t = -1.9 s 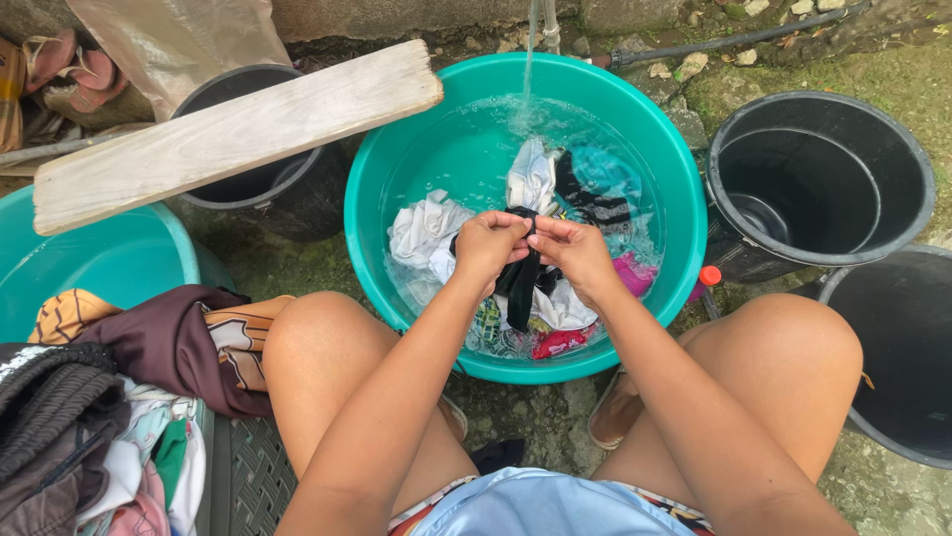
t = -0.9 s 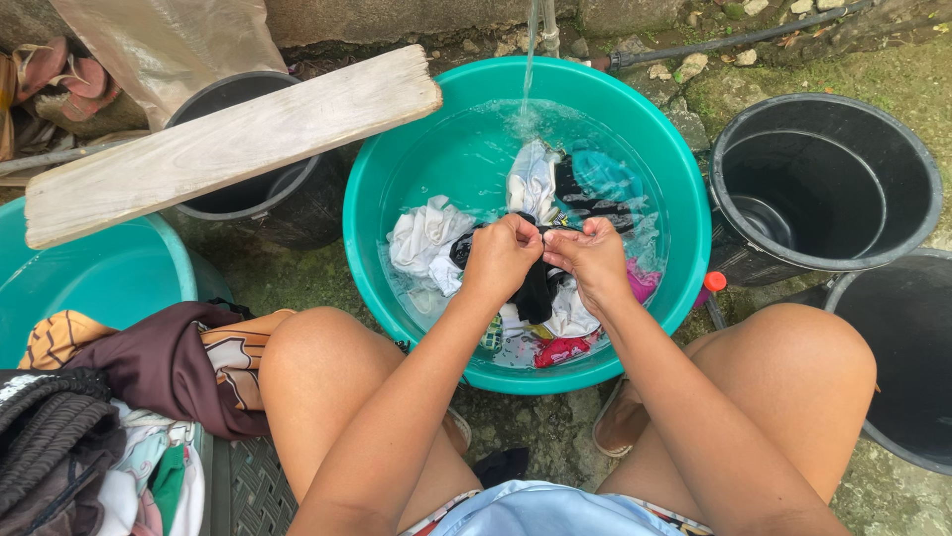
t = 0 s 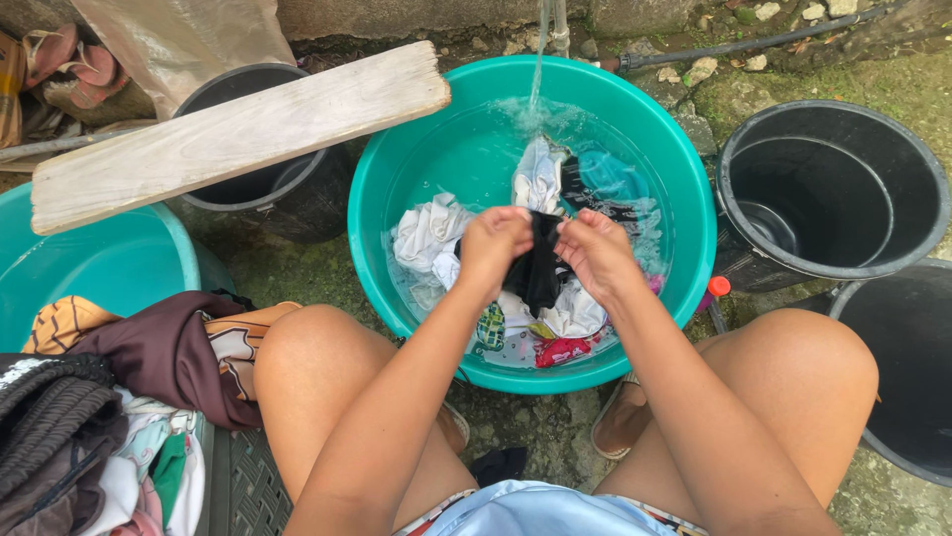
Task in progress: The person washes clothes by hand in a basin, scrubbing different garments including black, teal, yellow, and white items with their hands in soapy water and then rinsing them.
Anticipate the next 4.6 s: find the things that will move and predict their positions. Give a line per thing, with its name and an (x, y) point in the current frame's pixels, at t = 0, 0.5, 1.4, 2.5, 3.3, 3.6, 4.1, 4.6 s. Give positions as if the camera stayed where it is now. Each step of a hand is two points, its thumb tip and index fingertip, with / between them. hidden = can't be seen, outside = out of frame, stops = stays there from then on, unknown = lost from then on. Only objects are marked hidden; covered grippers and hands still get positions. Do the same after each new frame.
large black garment: (537, 268) (550, 205) (585, 214) (549, 195) (556, 208) (523, 285) (536, 277) (538, 265)
left hand: (521, 215)/(526, 216) (338, 165)/(351, 177) (594, 337)/(589, 316) (388, 159)/(401, 157) (368, 144)/(399, 143) (439, 199)/(473, 211) (528, 224)/(498, 228) (465, 183)/(464, 182)
right hand: (566, 226)/(579, 222) (775, 188)/(784, 193) (554, 137)/(542, 148) (632, 91)/(631, 88) (678, 138)/(696, 122) (554, 308)/(538, 286) (562, 232)/(570, 227) (624, 202)/(642, 196)

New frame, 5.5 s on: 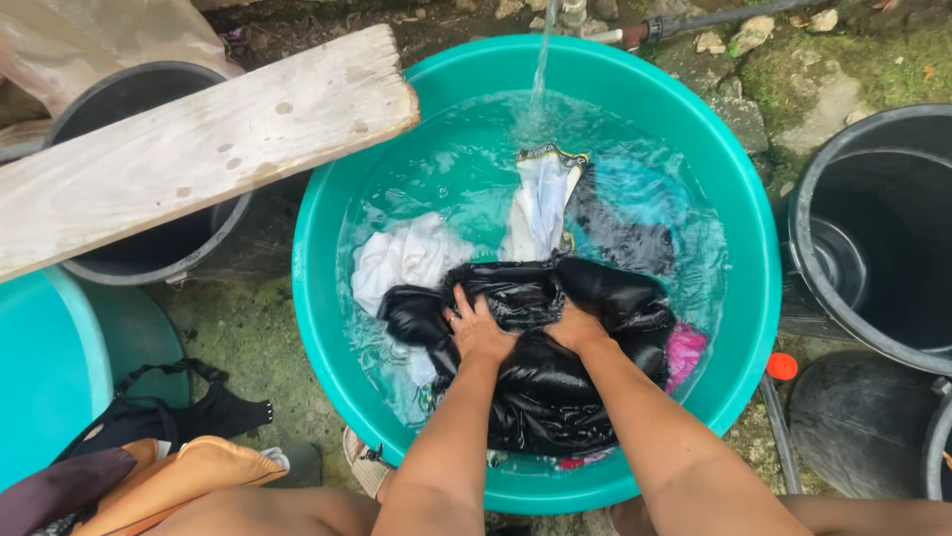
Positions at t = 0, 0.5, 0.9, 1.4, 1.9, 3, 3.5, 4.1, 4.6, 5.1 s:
large black garment: (535, 350) (559, 370) (589, 474) (535, 379) (742, 278) (600, 353) (507, 313) outside (876, 297) (876, 297)
small black cloth: (625, 235) (625, 235) (625, 235) (625, 235) (625, 235) (625, 235) (625, 235) (625, 235) (625, 235) (559, 348)
white and yellow garment: (555, 443) (555, 443) (555, 443) (555, 443) (555, 443) (555, 443) (555, 443) (555, 443) (555, 443) (527, 428)
left hand: (516, 331)/(477, 293) (536, 237)/(526, 217) (538, 78)/outside (561, 412)/(509, 278) (486, 281)/(498, 272) (593, 338)/(588, 294) (521, 225)/(530, 227) (604, 294)/(590, 244) (499, 369)/(480, 321) (470, 356)/(455, 345)
right hand: (540, 324)/(560, 283) (561, 273)/(592, 294) (775, 273)/(781, 164) (554, 321)/(544, 329) unknown

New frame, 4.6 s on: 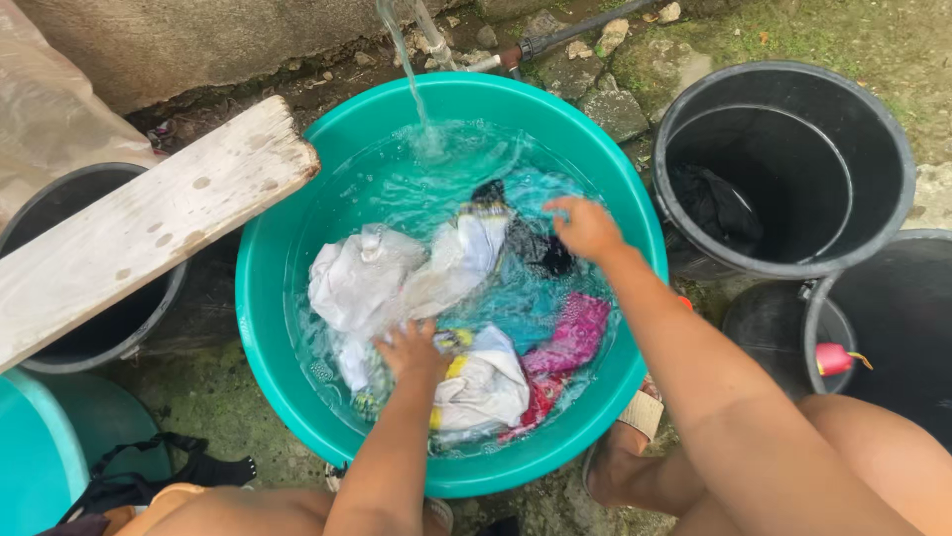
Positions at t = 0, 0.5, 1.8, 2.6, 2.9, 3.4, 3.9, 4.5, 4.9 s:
small black cloth: (540, 249) (491, 321) (453, 308) (497, 310) (649, 196) (723, 204) stops
teal garment: (528, 298) (528, 298) (528, 298) (528, 298) (528, 298) (478, 307) (463, 329) (437, 321) (443, 306)
white and yellow garment: (476, 384) (468, 390) (434, 424) (434, 424) (434, 424) (415, 403) (384, 398) stops
left hand: (455, 356)/(431, 318) (429, 351)/(415, 345) (430, 300)/(441, 298) (480, 256)/(493, 265) (517, 258)/(514, 242) (490, 404)/(467, 383) (460, 314)/(449, 315) (382, 278)/(356, 257) (464, 383)/(450, 364)
right hand: (562, 220)/(554, 207) (458, 342)/(474, 322) (457, 265)/(470, 280) (516, 243)/(496, 271) (725, 176)/(691, 172) (492, 321)/(510, 295) (487, 240)/(511, 254) (521, 207)/(519, 195) (485, 300)/(493, 293)

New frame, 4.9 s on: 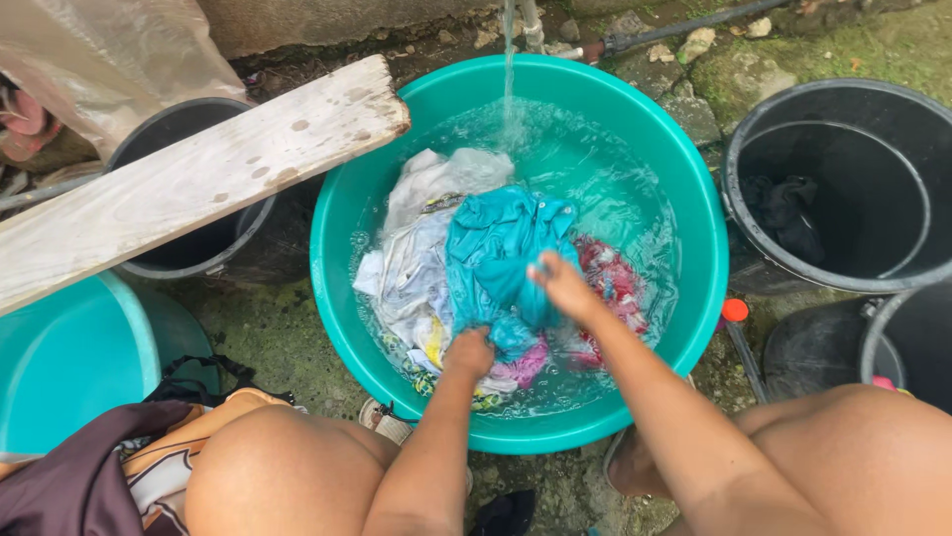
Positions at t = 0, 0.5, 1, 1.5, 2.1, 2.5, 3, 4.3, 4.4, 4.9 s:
teal garment: (506, 261) (551, 256) (554, 270) (521, 288) (553, 422) (501, 319) (543, 325) (466, 371) (462, 350) (428, 386)
left hand: (500, 348)/(489, 329) (533, 234)/(523, 224) (535, 278)/(506, 229) (437, 165)/(446, 165) (592, 342)/(553, 303) (543, 268)/(545, 245) (511, 233)/(521, 222) (494, 198)/(506, 213) (494, 188)/(499, 199) (414, 188)/(511, 190)
right hand: (533, 272)/(541, 268) (496, 282)/(490, 280) (529, 232)/(528, 234) (639, 184)/(649, 193) (496, 324)/(481, 281) (464, 189)/(458, 171) (530, 259)/(515, 255) (545, 323)/(551, 293) (525, 301)/(518, 282) (554, 178)/(555, 175)

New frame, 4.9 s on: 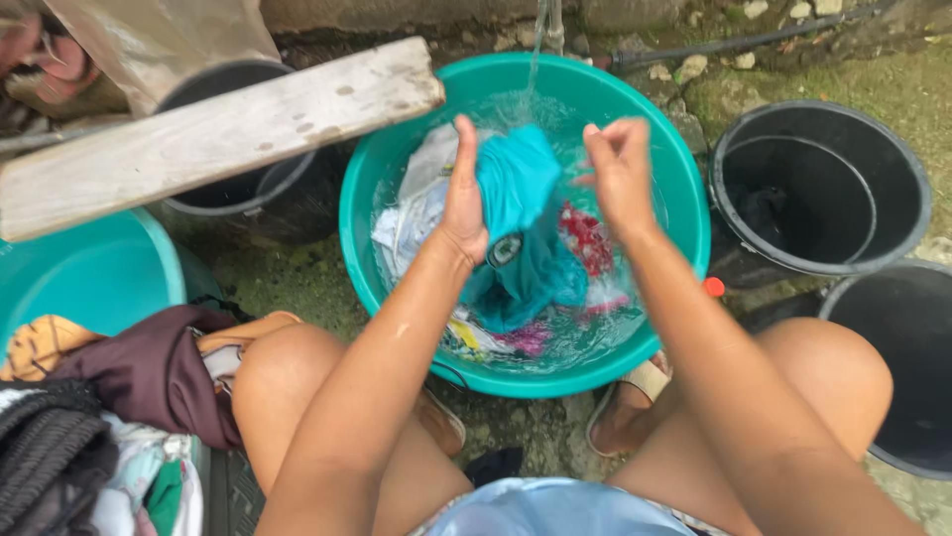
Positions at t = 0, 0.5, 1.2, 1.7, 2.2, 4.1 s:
teal garment: (518, 223) (552, 196) (530, 277) (555, 208) (564, 210) outside
left hand: (469, 129)/(546, 145) (468, 144)/(452, 174) (522, 336)/(520, 274) (553, 284)/(495, 236) (540, 190)/(559, 183) (888, 269)/(946, 204)
right hand: (579, 144)/(578, 144) (695, 91)/(689, 88) (529, 317)/(542, 295) (579, 141)/(555, 150) (579, 195)/(550, 213) outside

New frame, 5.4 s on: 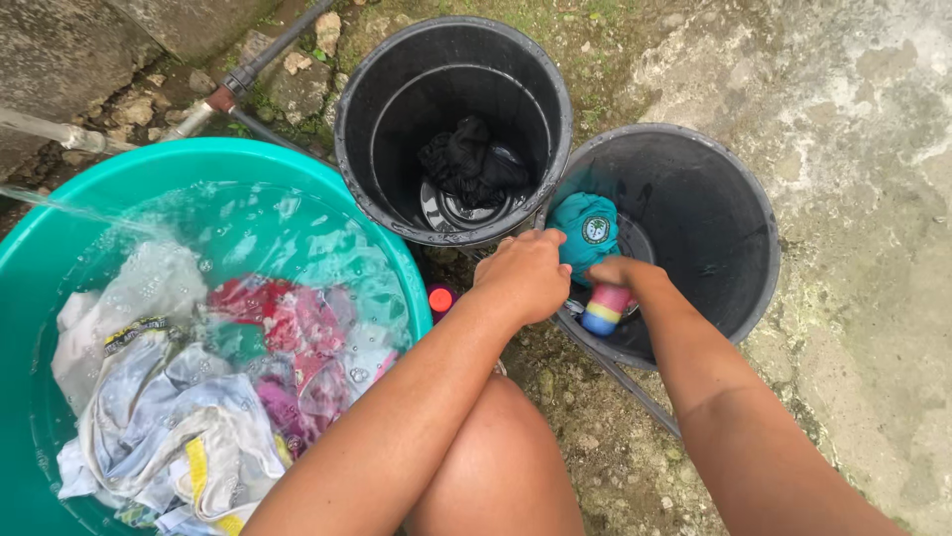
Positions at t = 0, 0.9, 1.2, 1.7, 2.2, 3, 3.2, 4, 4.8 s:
multicolored striped spool: (605, 308) outside outside outside (344, 491) (291, 419) stops
white printed sachet: hidden (358, 345) outside outside outside stops
white and yellow garment: (211, 465) (211, 465) (211, 465) (225, 504) (235, 484) (269, 431) (201, 475) (94, 440) (225, 406)
left hand: (564, 270)/(557, 236) (309, 364)/(225, 285) outside outside/(283, 519) (293, 494)/(233, 463) (123, 497)/(178, 465) (35, 511)/(49, 491) outside (186, 490)/(187, 462)
right hand: (586, 280)/(598, 289) (400, 360)/(432, 320) outside outside (349, 420)/(371, 405) (274, 401)/(274, 411) (164, 448)/(162, 465) outside/(3, 379) (177, 362)/(200, 360)

